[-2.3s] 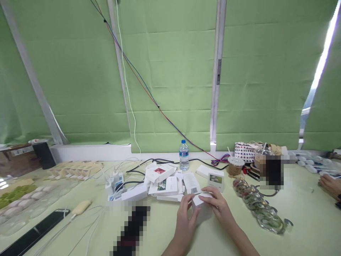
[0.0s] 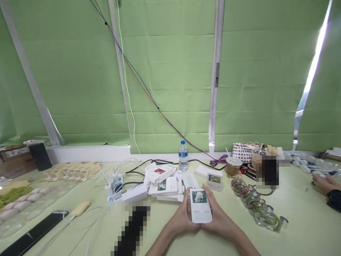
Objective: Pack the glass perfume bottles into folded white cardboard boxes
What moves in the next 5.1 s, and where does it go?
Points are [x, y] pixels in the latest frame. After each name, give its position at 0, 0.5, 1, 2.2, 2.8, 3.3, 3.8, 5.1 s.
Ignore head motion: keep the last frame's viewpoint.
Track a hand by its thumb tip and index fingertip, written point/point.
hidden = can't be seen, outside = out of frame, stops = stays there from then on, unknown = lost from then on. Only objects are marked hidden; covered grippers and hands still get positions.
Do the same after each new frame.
closed white box with dark flower picture: [200, 206] [203, 206] [211, 193] [212, 181] stops
plain white cardboard insert: [190, 181] [190, 181] [190, 181] [190, 181] [190, 181] [190, 181] [190, 181] [195, 188]
left hand: [201, 227]/[189, 187] [202, 225]/[192, 187] [201, 225]/[203, 198] [211, 206]/[208, 186] [212, 206]/[207, 197] [208, 208]/[203, 195] [211, 206]/[201, 192] [210, 205]/[205, 197]
right hand: [202, 222]/[204, 185] [205, 204]/[205, 185] [217, 194]/[213, 184] [221, 178]/[221, 171] [217, 172]/[214, 173] [213, 170]/[210, 167] [215, 173]/[213, 169] unknown

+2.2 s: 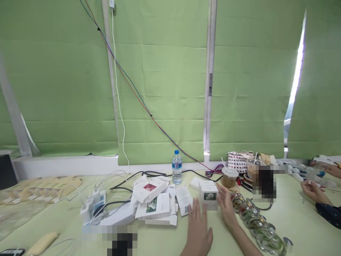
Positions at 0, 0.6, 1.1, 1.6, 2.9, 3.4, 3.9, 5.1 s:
open white box with green flower picture: [197, 183] [197, 183] [197, 183] [197, 183] hidden [209, 176] [215, 167] [200, 210]
plain white cardboard insert: [184, 201] [184, 201] [184, 201] [184, 201] [190, 207] [190, 209] [193, 221] [199, 243]
left hand: [209, 229]/[206, 204] [210, 229]/[204, 217] [205, 231]/[200, 214] [209, 229]/[197, 211] [208, 228]/[203, 217] [200, 223]/[197, 208] [202, 234]/[199, 217] [190, 209]/[183, 194]
right hand: [218, 194]/[218, 185] [214, 186]/[211, 186] [209, 184]/[206, 179] [212, 187]/[209, 181] unknown

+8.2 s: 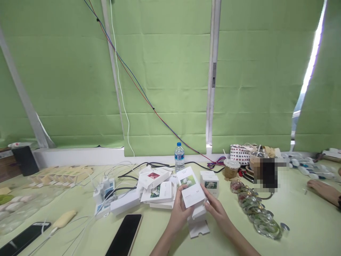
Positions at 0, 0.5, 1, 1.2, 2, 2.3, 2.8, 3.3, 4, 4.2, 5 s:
open white box with green flower picture: [191, 188] [192, 187] [192, 186] [192, 187] [194, 189] [194, 189] [194, 189] [195, 192] [199, 201] [202, 204] [229, 227]
left hand: [196, 205]/[188, 187] [191, 199]/[188, 186] [193, 202]/[190, 187] [193, 202]/[190, 187] [203, 217]/[192, 190] [200, 209]/[192, 192] [199, 207]/[193, 193] [196, 206]/[176, 182] [205, 222]/[192, 191] [207, 222]/[187, 188] outside/[217, 208]
right hand: [206, 202]/[201, 184] [210, 200]/[204, 183] [206, 200]/[200, 183] [206, 199]/[200, 183] [208, 196]/[200, 186] [208, 196]/[200, 188] [209, 195]/[202, 190] [210, 192]/[203, 189] [212, 224]/[205, 217] [204, 223]/[197, 212] [247, 236]/[240, 224]

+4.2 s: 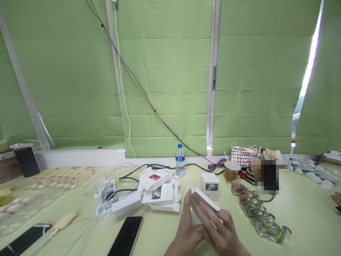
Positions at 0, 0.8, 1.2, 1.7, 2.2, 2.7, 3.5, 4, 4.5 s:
open white box with green flower picture: [204, 206] [231, 229] [234, 227] [232, 219] stops
plain white cardboard insert: [196, 219] [196, 219] [196, 219] [199, 229] [188, 219] [198, 231] [198, 232] [192, 252] outside
left hand: [209, 224]/[189, 189] outside/[219, 210] [200, 217]/[206, 201] [194, 217]/[208, 217] [172, 207]/[194, 210] [196, 222]/[199, 211] [205, 252]/[200, 205] outside/[207, 230] unknown
right hand: [206, 225]/[199, 213] [249, 239]/[242, 226] [247, 224]/[242, 219] [247, 223]/[240, 213] [225, 236]/[217, 223] [196, 246]/[202, 216] [196, 251]/[204, 213] [214, 236]/[211, 218] outside

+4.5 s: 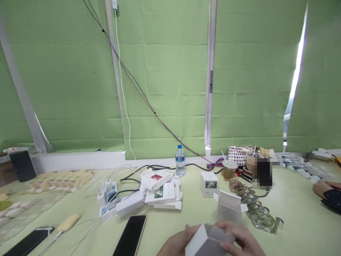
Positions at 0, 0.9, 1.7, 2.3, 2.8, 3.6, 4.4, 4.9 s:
open white box with green flower picture: [230, 208] [228, 220] [228, 220] [226, 215] [226, 216] [226, 215] [218, 210] [197, 207]
plain white cardboard insert: [208, 242] [237, 198] [228, 204] [223, 214] [226, 211] [226, 212] hidden hidden
right hand: [223, 243]/[221, 247] [248, 195]/[244, 192] [232, 200]/[229, 202] [238, 224]/[227, 214] [235, 207]/[230, 207] [233, 208]/[234, 216] [249, 217]/[246, 206] [241, 218]/[238, 210]

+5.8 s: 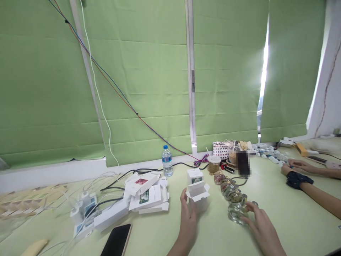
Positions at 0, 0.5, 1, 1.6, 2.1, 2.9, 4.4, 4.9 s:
round green glass perfume bottle: [238, 214] [224, 225] [225, 225] [221, 225] [220, 224] [219, 225] [220, 227] [219, 228]
silver perfume cap: [255, 205] [255, 205] [254, 209] [238, 222] [240, 219] [244, 214] stops
left hand: [194, 201]/[185, 190] [200, 221]/[201, 211] [220, 234]/[225, 214] [214, 234]/[224, 214] [213, 231]/[215, 209] [212, 230]/[218, 212] [215, 229]/[222, 216] [215, 231]/[221, 222]
right hand: [243, 214]/[244, 205] [241, 216]/[240, 207] [251, 207]/[254, 209] [236, 224]/[231, 221] [240, 219]/[235, 211] [229, 223]/[226, 224] [222, 213]/[218, 212] [224, 217]/[218, 218]

